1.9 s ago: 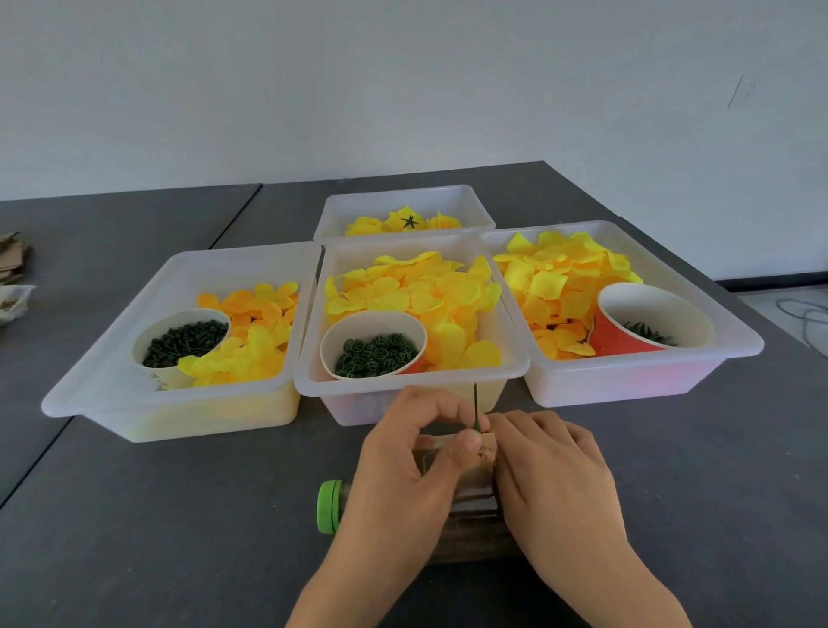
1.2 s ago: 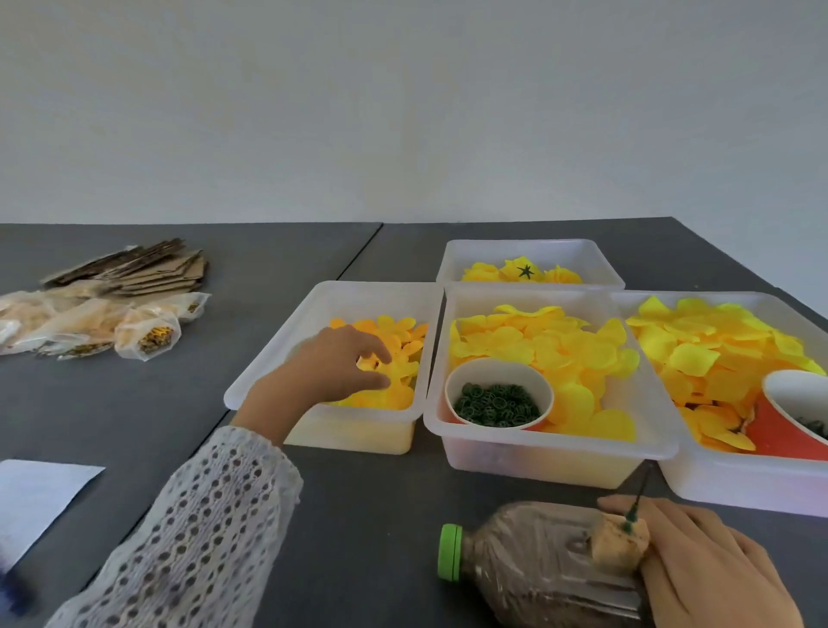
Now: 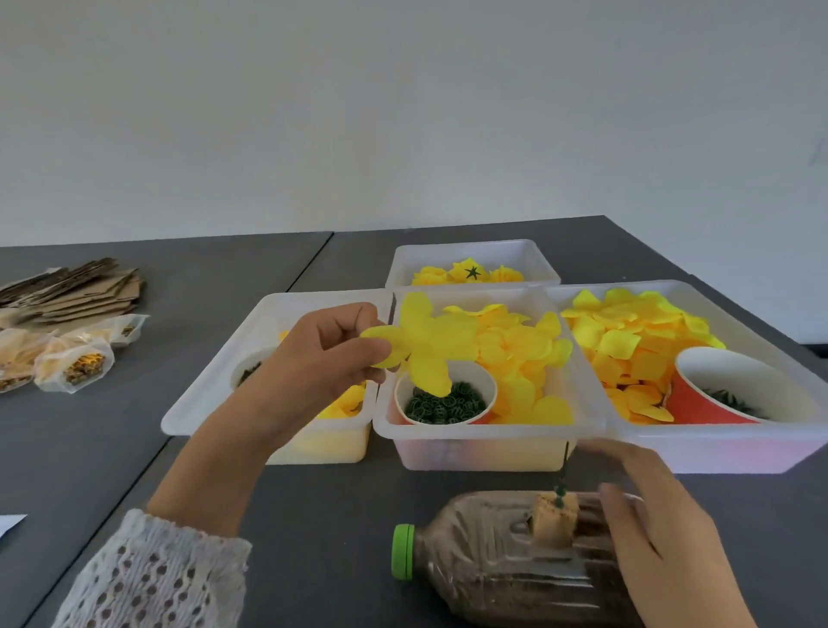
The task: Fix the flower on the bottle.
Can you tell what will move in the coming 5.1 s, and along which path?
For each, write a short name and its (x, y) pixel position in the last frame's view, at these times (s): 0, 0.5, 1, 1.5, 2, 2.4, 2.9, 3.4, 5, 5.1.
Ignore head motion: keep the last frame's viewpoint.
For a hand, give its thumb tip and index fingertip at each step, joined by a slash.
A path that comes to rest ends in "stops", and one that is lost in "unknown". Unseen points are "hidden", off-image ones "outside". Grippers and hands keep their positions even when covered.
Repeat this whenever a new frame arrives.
small yellow four-petal piece: (423, 341) (586, 376) (578, 434) (572, 436) (564, 439) (560, 440) (564, 473) (563, 498) stops
left hand: (394, 351)/(371, 362) (572, 404)/(510, 388) (523, 436)/(526, 416) (526, 439)/(532, 408) (523, 445)/(534, 418) (522, 450)/(535, 412) (526, 467)/(531, 444) (522, 485)/(518, 466) (611, 504)/(594, 498) (612, 503)/(595, 497)
right hand: (593, 481)/(570, 446) (623, 363)/(618, 412) (605, 408)/(583, 448) (606, 402)/(581, 451) (609, 420)/(559, 440) (590, 409)/(564, 454) (587, 447)/(568, 484) (582, 465)/(585, 511) (463, 406)/(470, 408) (463, 395)/(472, 399)

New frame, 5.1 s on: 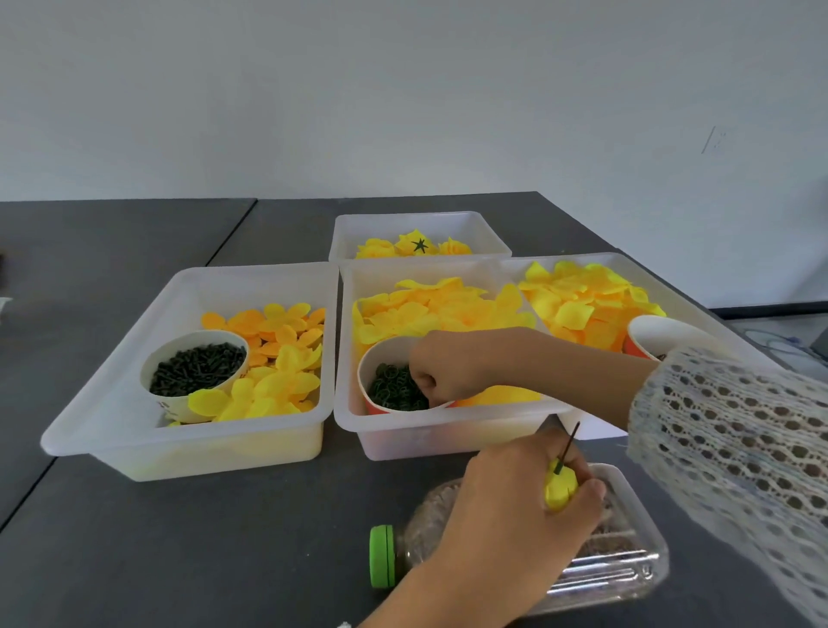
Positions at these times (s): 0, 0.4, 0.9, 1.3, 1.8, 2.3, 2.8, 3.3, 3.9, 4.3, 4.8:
green plastic ring cap: hidden hidden (586, 426) (574, 443) hidden hidden hidden hidden hidden hidden (557, 480)
left hand: (609, 481)/(588, 476) (609, 477)/(591, 478) (607, 484)/(588, 479) (602, 477)/(588, 482) (589, 484)/(600, 479) (597, 498)/(594, 480) (606, 493)/(601, 477) (590, 488)/(592, 480) (592, 493)/(582, 493) (594, 492)/(577, 491) (597, 481)/(581, 489)
right hand: (430, 377)/(439, 380) (442, 311)/(448, 320) (570, 403)/(559, 443) (563, 392)/(540, 435) (540, 467)/(560, 475) (540, 479)/(557, 490) (536, 476)/(547, 484) (537, 476)/(547, 484) (538, 478)/(552, 484) (538, 475)/(551, 484) (558, 484)/(543, 481)

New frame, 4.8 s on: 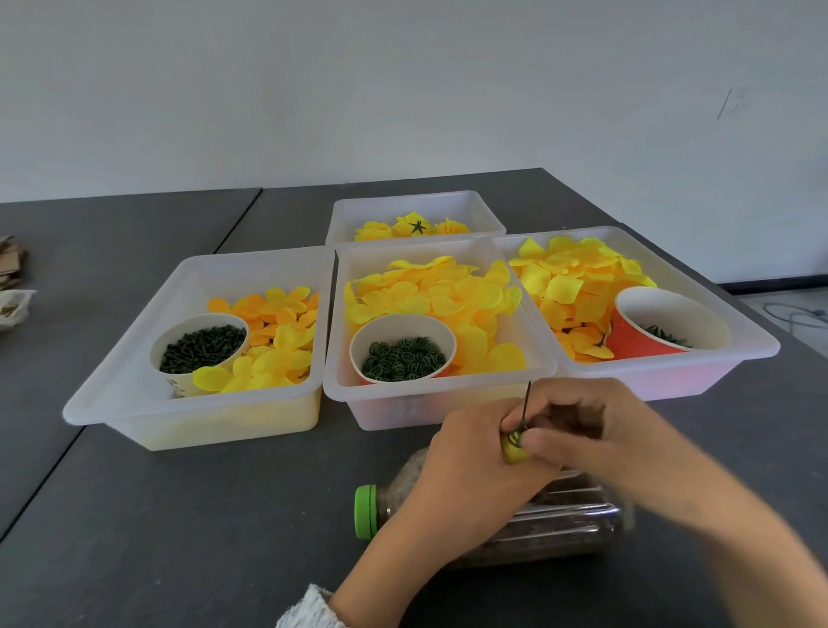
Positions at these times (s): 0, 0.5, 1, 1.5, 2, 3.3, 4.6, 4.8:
small yellow four-petal piece: (514, 449) (519, 444) (531, 453) hidden hidden hidden hidden hidden
yellow rounded four-petal piece: hidden hidden (568, 280) (540, 391) (527, 391) (521, 430) (530, 446) (540, 455)
left hand: (561, 439)/(547, 448) (569, 443)/(560, 430) (547, 410)/(507, 356) (512, 364)/(511, 379) (483, 381)/(503, 405) (490, 416)/(502, 436) (552, 431)/(574, 372) (559, 437)/(579, 371)
right hand: (518, 440)/(505, 438) (477, 356)/(498, 347) (569, 282)/(588, 290) (537, 386)/(551, 388) (577, 374)/(544, 406) (556, 414)/(528, 442) (486, 296)/(474, 286) (490, 292)/(480, 291)

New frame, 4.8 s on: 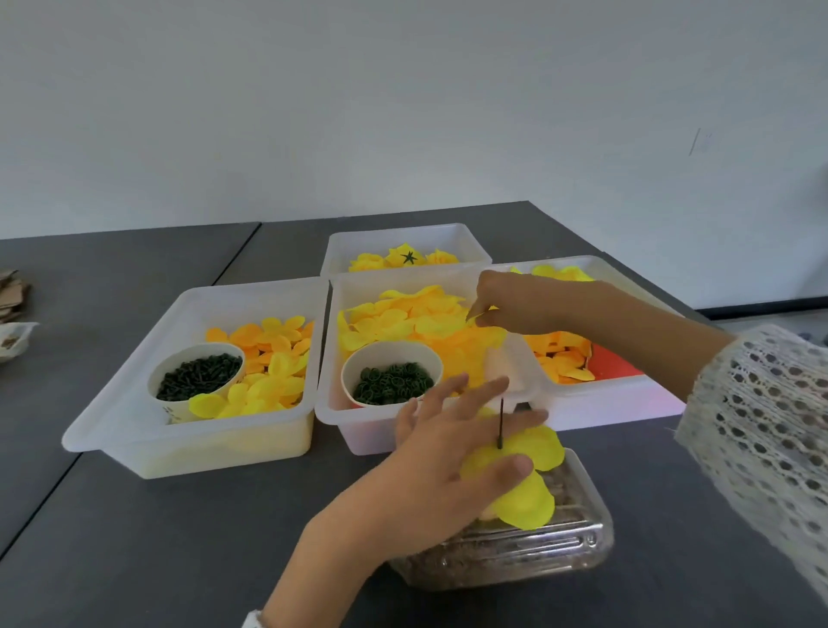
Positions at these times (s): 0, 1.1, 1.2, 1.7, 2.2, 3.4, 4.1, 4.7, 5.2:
yellow rounded four-petal piece: (515, 469) (521, 504) stops
yellow rounded four-petal piece: (484, 331) (514, 404) (510, 402) (512, 410) (506, 414) (517, 476) (507, 469) stops
left hand: (532, 451)/(550, 390) (445, 365)/(450, 421) (440, 366)/(443, 413) (453, 377)/(456, 412) (451, 384)/(452, 414) (540, 447)/(549, 444) (532, 447)/(548, 444) (532, 451)/(545, 440) (515, 429)/(524, 374)
right hand: (474, 318)/(466, 318) (545, 395)/(549, 461) (543, 396)/(555, 460) (566, 425)/(573, 466) (557, 416)/(577, 460) (603, 385)/(589, 410) (405, 387)/(392, 370) (539, 315)/(525, 282) (550, 286)/(551, 291)

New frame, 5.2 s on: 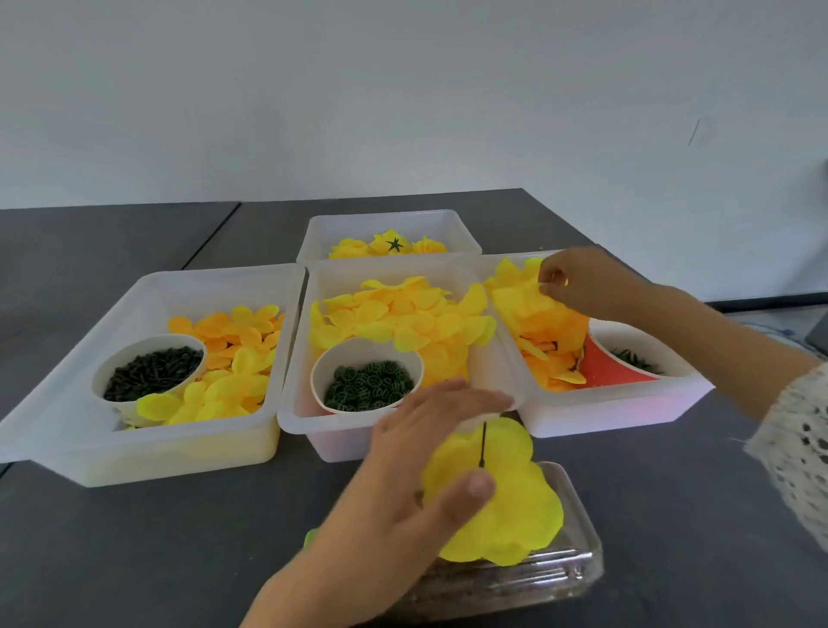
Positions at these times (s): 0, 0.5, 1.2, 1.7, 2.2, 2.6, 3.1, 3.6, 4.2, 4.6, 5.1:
yellow pointed four-petal piece: (533, 291) (531, 291) (497, 441) (503, 445) (503, 444) (490, 438) (484, 473) (488, 481) (500, 547) stops
yellow pointed four-petal piece: hidden hidden hidden hidden hidden hidden hidden hidden (531, 291) (568, 344) (537, 406)
left hand: (500, 464)/(513, 389) (415, 320)/(459, 341) (426, 403)/(399, 453) (423, 401)/(392, 457) (441, 408)/(405, 473) (426, 405)/(398, 460) (432, 425)/(409, 491) (415, 442)/(393, 509) (363, 385)/(336, 451) (425, 319)/(476, 456) (484, 383)/(494, 445)
right hand: (543, 281)/(544, 286) (554, 275)/(540, 289) (528, 387)/(563, 441) (555, 408)/(600, 455) (525, 407)/(612, 444) (542, 397)/(590, 443) (519, 437)/(571, 479) (521, 427)/(562, 490) (558, 300)/(552, 299) (572, 295)/(559, 308) (549, 334)/(546, 341)

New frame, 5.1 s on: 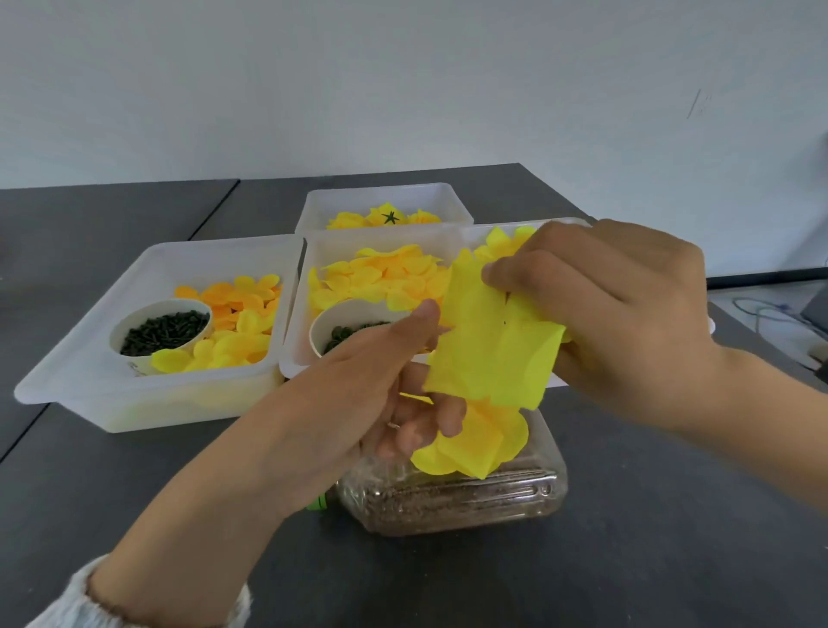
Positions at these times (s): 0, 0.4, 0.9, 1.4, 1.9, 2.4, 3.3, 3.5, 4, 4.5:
yellow pointed four-petal piece: (498, 331) (457, 316) (459, 367) (463, 366) (458, 352) (451, 356) (457, 402) (458, 402) (457, 405) (455, 395)
left hand: (448, 306)/(461, 365) (417, 313)/(416, 368) (427, 321)/(423, 362) (396, 302)/(411, 408) (416, 301)/(392, 361) (411, 304)/(398, 352) (430, 352)/(395, 393) (435, 354)/(399, 395) (431, 363)/(400, 404) (372, 301)/(385, 329)
right hand: (509, 269)/(507, 276) (510, 299)/(491, 238) (496, 314)/(537, 379) (505, 338)/(528, 390) (496, 341)/(545, 433) (479, 382)/(529, 460) (499, 420)/(514, 475) (498, 422)/(523, 474) (492, 432)/(514, 475) (533, 317)/(532, 300)

